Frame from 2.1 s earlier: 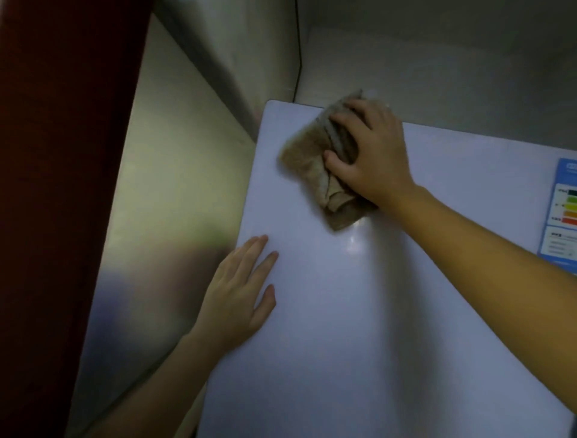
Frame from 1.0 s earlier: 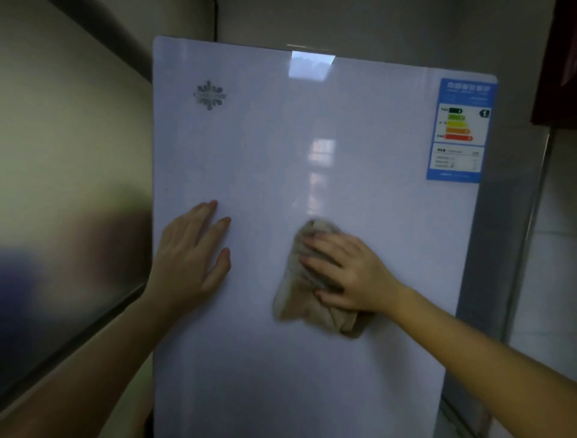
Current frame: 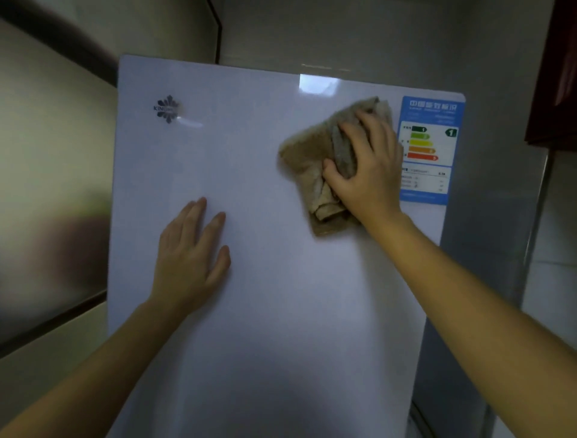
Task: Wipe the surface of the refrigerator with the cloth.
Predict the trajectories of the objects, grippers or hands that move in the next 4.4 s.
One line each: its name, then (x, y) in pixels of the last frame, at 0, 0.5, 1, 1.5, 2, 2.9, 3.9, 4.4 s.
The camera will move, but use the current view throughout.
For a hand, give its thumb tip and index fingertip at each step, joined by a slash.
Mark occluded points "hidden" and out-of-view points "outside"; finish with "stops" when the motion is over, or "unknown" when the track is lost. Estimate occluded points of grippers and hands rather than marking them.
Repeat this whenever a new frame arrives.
brown and gray cloth: (334, 166) (379, 284) (375, 325) (347, 240) (325, 175) (306, 123) (266, 118) (218, 319)
left hand: (223, 245)/(215, 214) (255, 257)/(250, 228) (248, 281)/(247, 251) (237, 264)/(237, 235) (219, 245)/(219, 218) (187, 226)/(188, 196) (159, 245)/(162, 216) (154, 253)/(157, 222)
right hand: (326, 159)/(346, 124) (373, 272)/(394, 244) (370, 311)/(391, 288) (340, 233)/(361, 200) (321, 164)/(347, 134) (300, 103)/(321, 71) (261, 102)/(280, 71) (218, 315)/(230, 280)

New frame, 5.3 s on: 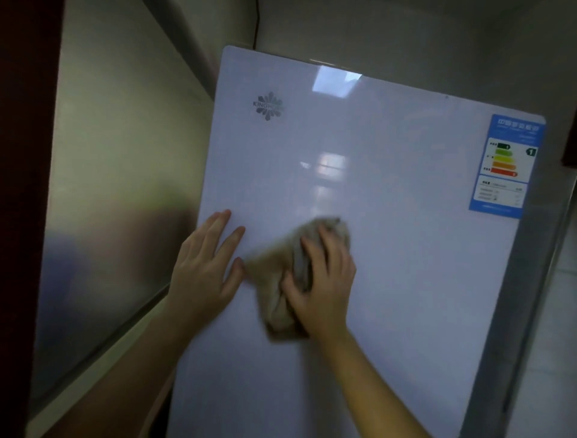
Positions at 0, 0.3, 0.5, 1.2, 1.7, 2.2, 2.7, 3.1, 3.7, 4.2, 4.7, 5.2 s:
brown and gray cloth: (293, 278) (291, 287) (311, 167) (295, 264) (264, 141) (286, 127) (251, 326) (257, 367) (255, 409) outside outside outside
left hand: (238, 256)/(236, 226) (238, 256)/(235, 225) (239, 257)/(236, 226) (237, 259)/(236, 226) (221, 301)/(215, 268) (218, 309)/(214, 276) (194, 372)/(187, 338) (193, 427)/(190, 388) outside/(192, 415) outside/(190, 429) outside/(207, 422) outside/(259, 429)
right hand: (288, 271)/(307, 238) (286, 279)/(301, 246) (307, 156)/(326, 125) (290, 256)/(297, 224) (256, 143)/(253, 102) (280, 124)/(275, 86) (249, 322)/(233, 297) (251, 361)/(240, 335) (252, 406)/(246, 375) outside/(238, 435) outside/(307, 421) outside

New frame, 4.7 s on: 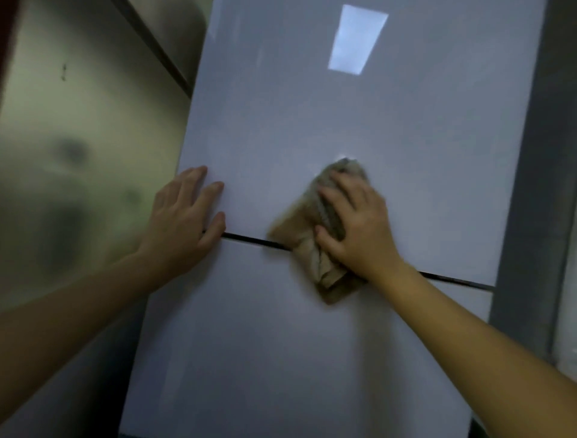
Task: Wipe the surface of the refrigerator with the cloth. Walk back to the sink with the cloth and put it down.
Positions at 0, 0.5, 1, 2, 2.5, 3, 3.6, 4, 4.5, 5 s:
brown and gray cloth: (321, 232) (437, 274) (431, 154) (416, 259) hidden hidden hidden hidden hidden hidden
left hand: (220, 213)/(214, 186) (272, 234)/(270, 200) (273, 205)/(269, 182) (259, 197)/(240, 226) unknown
right hand: (317, 225)/(324, 187) (433, 260)/(449, 228) (431, 139)/(454, 114) (403, 230)/(401, 223) unknown

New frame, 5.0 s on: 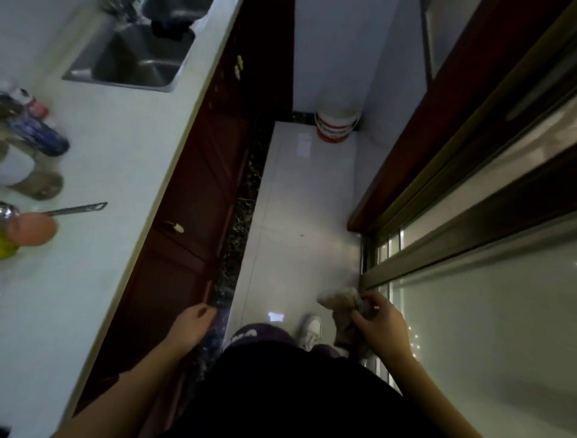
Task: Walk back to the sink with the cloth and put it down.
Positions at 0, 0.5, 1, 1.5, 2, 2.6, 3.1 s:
brown and gray cloth: (347, 318) (338, 187) (311, 99) (200, 57) (104, 68) (94, 96) (96, 92)
left hand: (212, 312)/(215, 325) (223, 228)/(218, 243) (236, 107)/(237, 116) (170, 125)/(182, 135) (110, 130)/(121, 132) (105, 134)/(120, 144) (134, 137)/(148, 145)
right hand: (350, 314)/(357, 300) (339, 181)/(344, 172) (311, 96)/(313, 90) (194, 51)/(189, 46) (92, 59)/(86, 55) (88, 88)/(80, 86) (112, 90)/(94, 89)

